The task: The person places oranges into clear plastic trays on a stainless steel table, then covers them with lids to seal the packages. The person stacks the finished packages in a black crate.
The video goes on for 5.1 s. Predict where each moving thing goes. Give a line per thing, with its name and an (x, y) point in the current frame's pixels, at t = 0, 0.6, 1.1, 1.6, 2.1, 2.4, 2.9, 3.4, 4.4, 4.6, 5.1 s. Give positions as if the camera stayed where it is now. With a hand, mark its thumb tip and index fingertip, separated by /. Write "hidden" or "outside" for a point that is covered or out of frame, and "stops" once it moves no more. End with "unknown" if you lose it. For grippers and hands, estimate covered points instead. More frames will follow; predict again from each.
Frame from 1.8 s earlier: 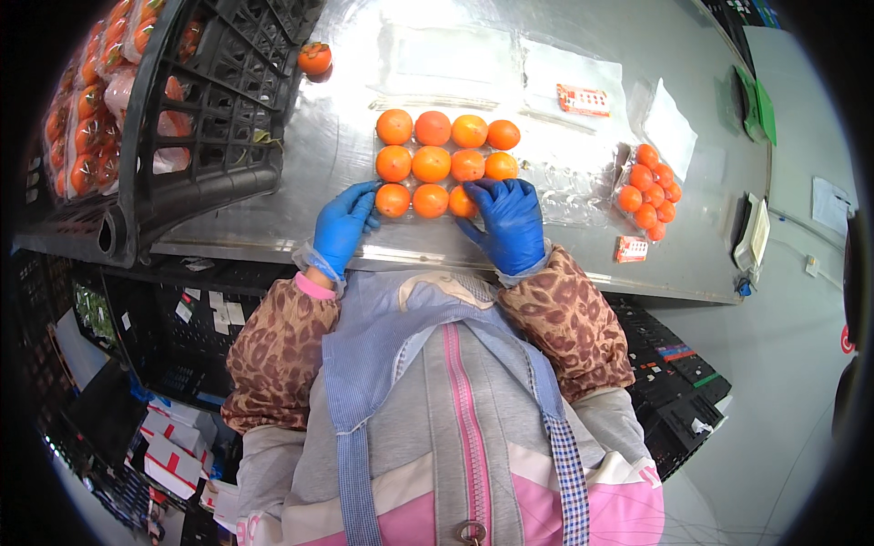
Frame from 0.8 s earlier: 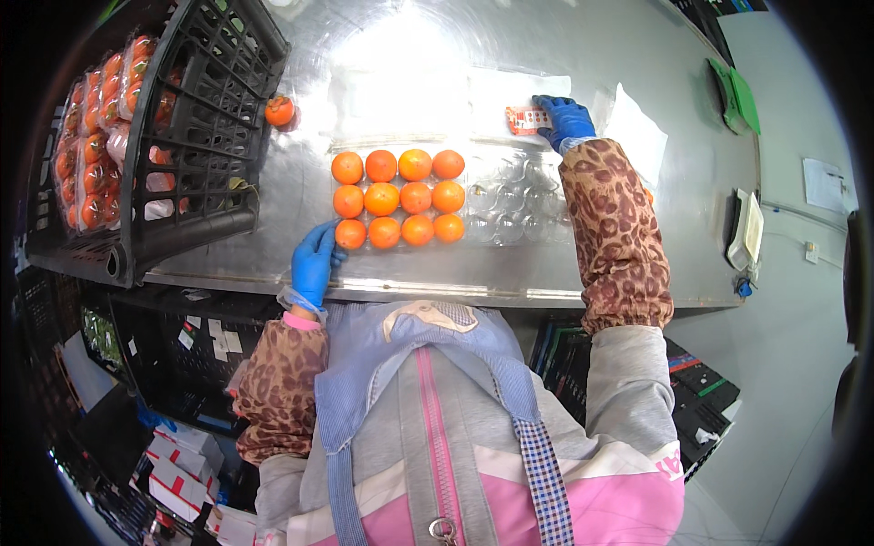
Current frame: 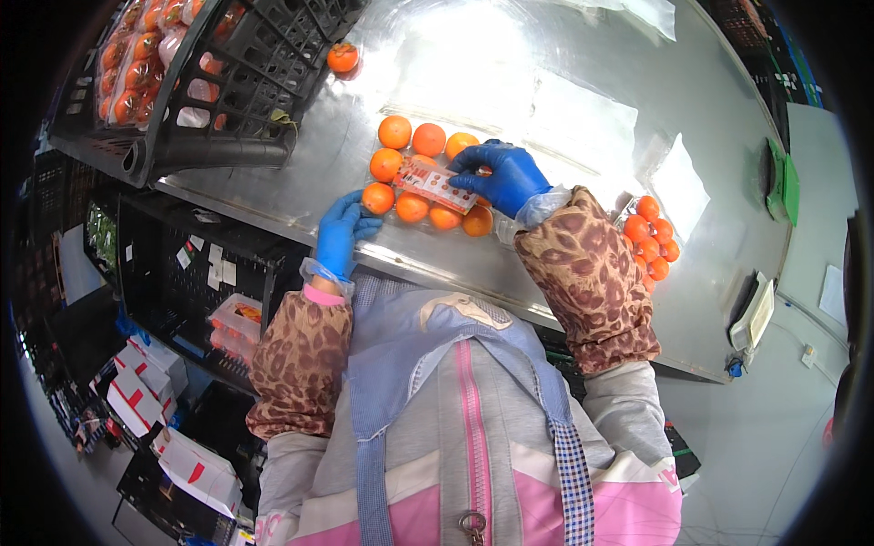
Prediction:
small red and white label card: (437, 184) (408, 160) (408, 160) hidden hidden hidden hidden hidden hidden hidden hidden
clear lidded tray of twelve oranges: (436, 177) (436, 177) (436, 177) (417, 152) (425, 154) (427, 152) (409, 163) (406, 166) (400, 176) (415, 203) (563, 372)
left hand: (358, 204)/(368, 196) (395, 219)/(397, 217) (390, 208)/(389, 200) (381, 197)/(387, 193) (384, 186)/(392, 189) (384, 188)/(391, 192) (382, 213)/(389, 210) (334, 196)/(336, 190) (324, 187)/(343, 174) (348, 201)/(379, 170) (539, 348)/(555, 335)
right hand: (456, 183)/(456, 167) (494, 49)/(498, 43) (472, 87)/(464, 76) (430, 219)/(423, 215) (412, 257)/(408, 244) (453, 217)/(443, 212) (451, 202)/(444, 206) (482, 202)/(474, 201) (479, 194)/(480, 191) (506, 244)/(505, 240) (533, 417)/(575, 400)

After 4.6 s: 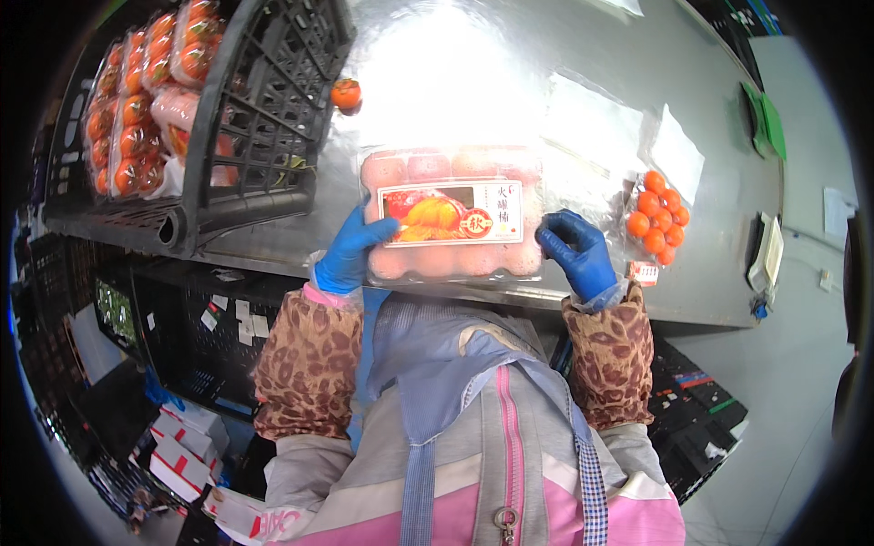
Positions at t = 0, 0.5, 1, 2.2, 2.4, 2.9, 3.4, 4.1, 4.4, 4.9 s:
clear lidded tray of twelve oranges: (452, 214) (617, 340) (679, 421) (698, 429) (698, 421) (728, 464) (707, 486) (680, 483) (675, 482) (682, 478)
left hand: (390, 224)/(408, 191) (594, 322)/(601, 309) (683, 406)/(679, 393) (703, 403)/(691, 411) (704, 397)/(693, 404) (733, 432)/(725, 420) (685, 469)/(709, 453) (688, 466)/(696, 453) (686, 465)/(693, 452) (675, 465)/(696, 445)
right hand: (541, 236)/(538, 232) (596, 390)/(634, 362) (681, 430)/(683, 413) (701, 441)/(698, 430) (701, 433)/(696, 421) (715, 485)/(723, 481) (704, 493)/(708, 490) (678, 493)/(683, 476) (677, 486)/(675, 470) (687, 484)/(687, 472)

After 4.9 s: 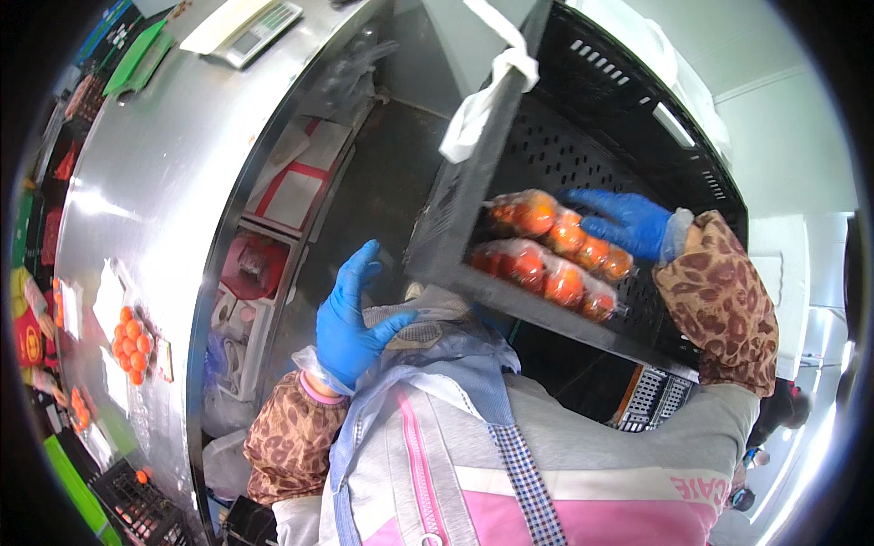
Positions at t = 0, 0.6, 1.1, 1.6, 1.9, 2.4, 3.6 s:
empty clear lidded tray: (129, 395) (129, 395) (129, 395) (157, 323) (150, 326) (122, 254) (123, 236)
clear lidded tray of nine oranges: (132, 344) (132, 344) (132, 344) (132, 344) (155, 270) (145, 268) (141, 313)
left hand: (409, 315)/(375, 247) (313, 353)/(306, 337) (264, 351)/(263, 343) (179, 339)/(196, 335) (180, 335)/(184, 333) (148, 269)/(151, 266) (189, 269)/(191, 261)
right hand: (581, 230)/(570, 199) (406, 179)/(378, 131) (260, 213)/(256, 204) (219, 196)/(228, 199) (226, 193)/(232, 198) (228, 194)/(232, 201) (208, 199)/(212, 198)

